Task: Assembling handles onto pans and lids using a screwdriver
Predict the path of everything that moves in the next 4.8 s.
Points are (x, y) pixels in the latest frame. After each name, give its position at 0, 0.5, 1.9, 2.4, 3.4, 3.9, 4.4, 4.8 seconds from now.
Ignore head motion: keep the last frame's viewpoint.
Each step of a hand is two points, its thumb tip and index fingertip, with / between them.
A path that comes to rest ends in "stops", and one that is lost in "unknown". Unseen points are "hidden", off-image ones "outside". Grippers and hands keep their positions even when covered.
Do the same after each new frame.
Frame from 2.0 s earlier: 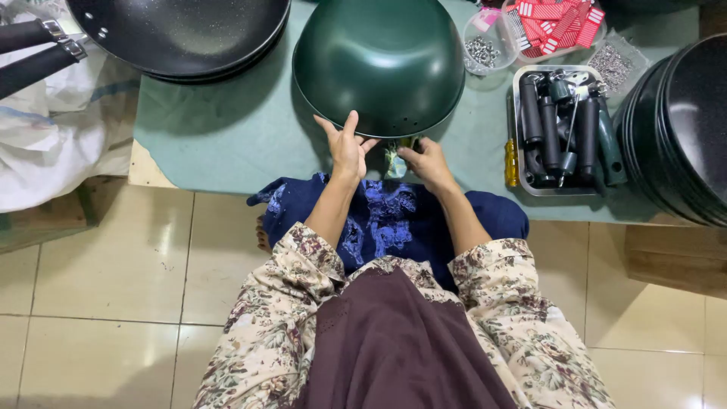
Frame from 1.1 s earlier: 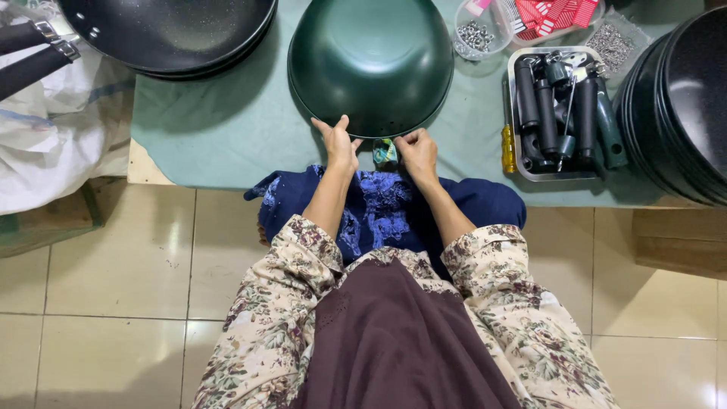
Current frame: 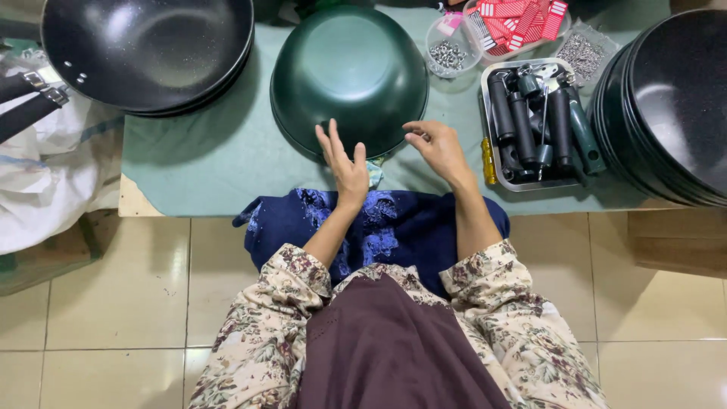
dark green wok: (349, 83) (364, 83) stops
black pan handle with metal mount: (561, 124) (561, 124) hidden hidden hidden (603, 60) (582, 79) (582, 80)
left hand: (360, 144)/(331, 120) (498, 123)/(508, 114) (528, 113)/(533, 92) (527, 110)/(534, 94) (524, 110)/(532, 94) (516, 107)/(525, 87) (530, 111)/(539, 92) (524, 116)/(530, 99)
right hand: (406, 136)/(403, 125) (568, 89)/(564, 84) (551, 71)/(579, 60) (546, 75)/(564, 71) (567, 59)/(570, 55) (613, 14)/(610, 17) (592, 45)/(587, 36) (554, 89)/(547, 87)

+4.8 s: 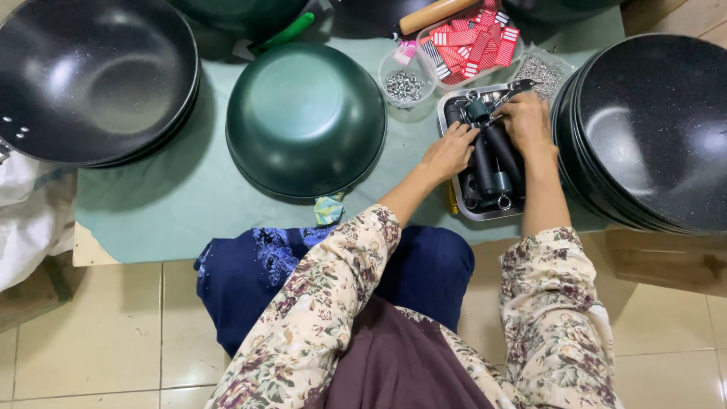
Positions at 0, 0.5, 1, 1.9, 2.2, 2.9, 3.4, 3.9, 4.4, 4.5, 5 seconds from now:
chrome handle bracket: hidden (474, 111) (327, 109) (310, 109) stops
round clear tub of nuts and screws: (407, 81) (407, 81) (407, 81) (409, 81) (414, 100) (408, 174) (405, 185) stops
left hand: (473, 148)/(479, 131) (451, 144)/(457, 125) (310, 125)/(318, 108) (320, 135)/(324, 118) (368, 178)/(382, 167) (382, 196)/(386, 188) (381, 199)/(386, 191) (376, 191)/(382, 185) (380, 183)/(388, 174) (384, 179)/(391, 170) (398, 179)/(403, 165)
right hand: (505, 118)/(498, 116) (486, 124)/(479, 116) (341, 119)/(330, 115) (411, 117)/(403, 97) (409, 123)/(405, 119) (394, 189)/(396, 164) (388, 194)/(391, 188) (397, 188)/(395, 184) (413, 184)/(399, 168) (417, 185)/(401, 165) (416, 183)/(406, 158)

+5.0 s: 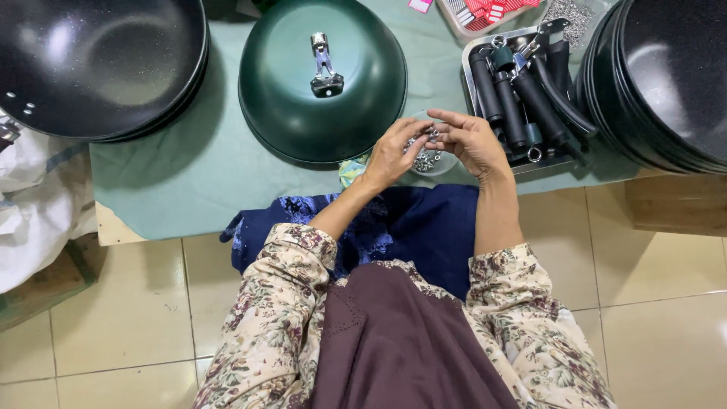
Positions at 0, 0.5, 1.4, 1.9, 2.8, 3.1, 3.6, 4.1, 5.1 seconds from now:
dark green wok: (323, 81) (323, 81) (323, 81) (323, 81) (323, 81) (323, 81) (323, 81) (312, 81) (326, 45)
chrome handle bracket: (325, 68) (325, 68) (325, 68) (325, 68) (325, 68) (325, 68) (325, 68) (314, 55) (356, 83)
left hand: (425, 137)/(430, 121) (417, 135)/(424, 121) (405, 135)/(417, 126) (404, 138)/(411, 128) (387, 139)/(396, 128) (323, 165)/(323, 158) (332, 157)/(330, 160) (325, 160)/(322, 160) (306, 103)/(317, 95)
right hand: (443, 141)/(430, 114) (441, 137)/(428, 113) (420, 137)/(421, 133) (421, 129)/(423, 135) (420, 137)/(425, 138) (428, 124)/(431, 125) (428, 122)/(424, 121) (325, 80)/(312, 64) (336, 113)/(344, 100)

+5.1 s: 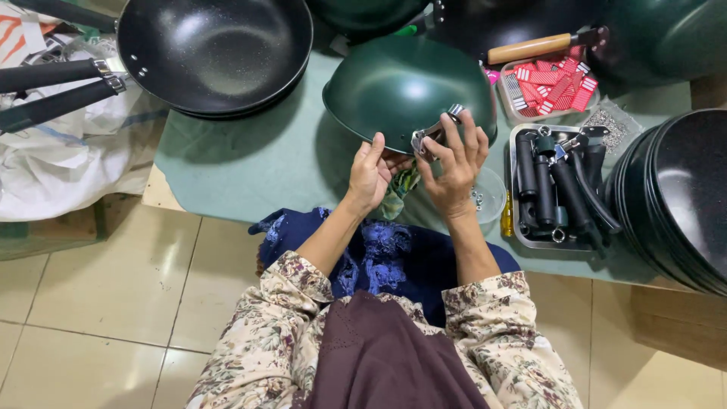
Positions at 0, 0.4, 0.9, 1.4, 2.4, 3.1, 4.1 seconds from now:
chrome handle bracket: (434, 131) (439, 132) (416, 139) (404, 141) (411, 150) (420, 148) (407, 158)
left hand: (380, 136)/(390, 132) (403, 135)/(416, 144) (384, 138)/(399, 145) (399, 145)/(404, 137) (397, 153)/(402, 155) (390, 144)/(406, 153) (390, 142)/(407, 156)
right hand: (414, 148)/(425, 140) (413, 155)/(426, 136) (402, 160)/(403, 134) (407, 155)/(408, 133) (400, 158)/(404, 149) (416, 153)/(416, 149) (399, 166)/(392, 161)

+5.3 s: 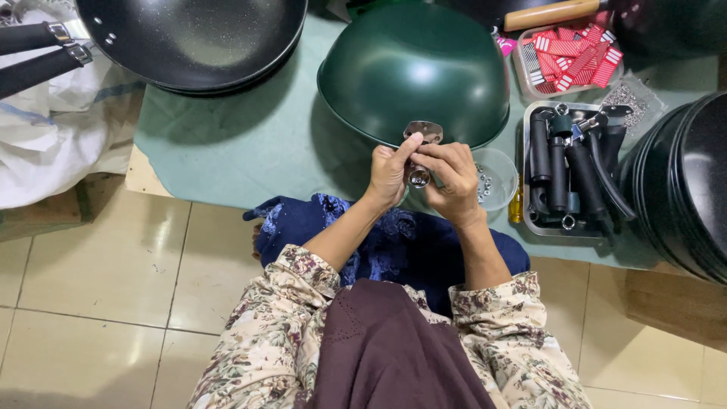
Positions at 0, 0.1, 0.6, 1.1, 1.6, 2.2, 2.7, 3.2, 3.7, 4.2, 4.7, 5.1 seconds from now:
dark green wok: (413, 75) (414, 75) (415, 76) (427, 69) (430, 72) (426, 68) stops
chrome handle bracket: (421, 148) (422, 148) (421, 145) (433, 133) (435, 136) (431, 137) stops
small silver screw: hidden hidden hidden hidden hidden hidden (495, 153) (479, 101) (449, 111) (441, 113) (442, 113) (448, 111)
left hand: (421, 136)/(423, 130) (421, 136)/(423, 130) (416, 142)/(416, 136) (430, 129)/(430, 119) (433, 130)/(433, 120) (429, 131)/(427, 121) (431, 130)/(431, 127) (435, 127)/(439, 135) (437, 126)/(437, 131) (433, 129)/(435, 136) (434, 131)/(435, 140) (432, 135)/(432, 141)
right hand: (415, 161)/(412, 156) (416, 162)/(412, 157) (434, 159)/(417, 154) (505, 163)/(491, 161) (483, 176)/(479, 171) (482, 168)/(483, 170) (496, 154)/(501, 146) (483, 106)/(484, 93) (451, 112)/(449, 103) (445, 114)/(440, 99) (447, 114)/(441, 97) (451, 112)/(449, 92)

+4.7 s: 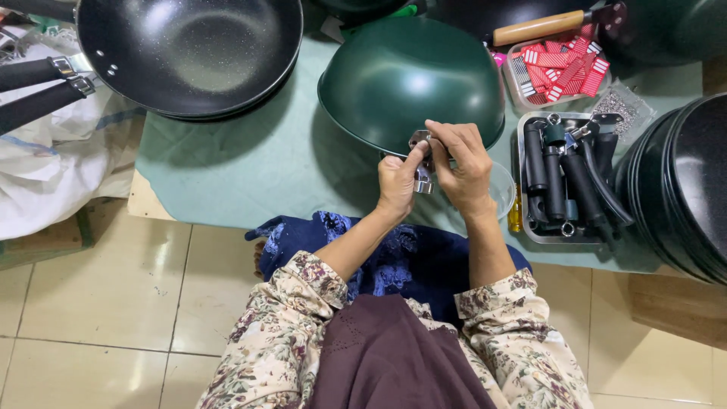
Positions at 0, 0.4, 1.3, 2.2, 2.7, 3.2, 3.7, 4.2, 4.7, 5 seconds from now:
left hand: (424, 148)/(425, 157) (423, 152)/(423, 158) (420, 147)/(417, 135) (421, 145)/(422, 141) (419, 146)/(420, 161) (418, 142)/(423, 155) (415, 147)/(415, 139) (418, 143)/(417, 137) (420, 141)/(421, 142) (424, 138)/(424, 143)
right hand: (434, 135)/(427, 120) (438, 133)/(434, 115) (486, 183)/(481, 179) (498, 157)/(500, 157) (431, 136)/(427, 130) (466, 137)/(469, 128) (436, 148)/(439, 152) (436, 119)/(432, 123) (436, 121)/(426, 125) (443, 127)/(430, 128)

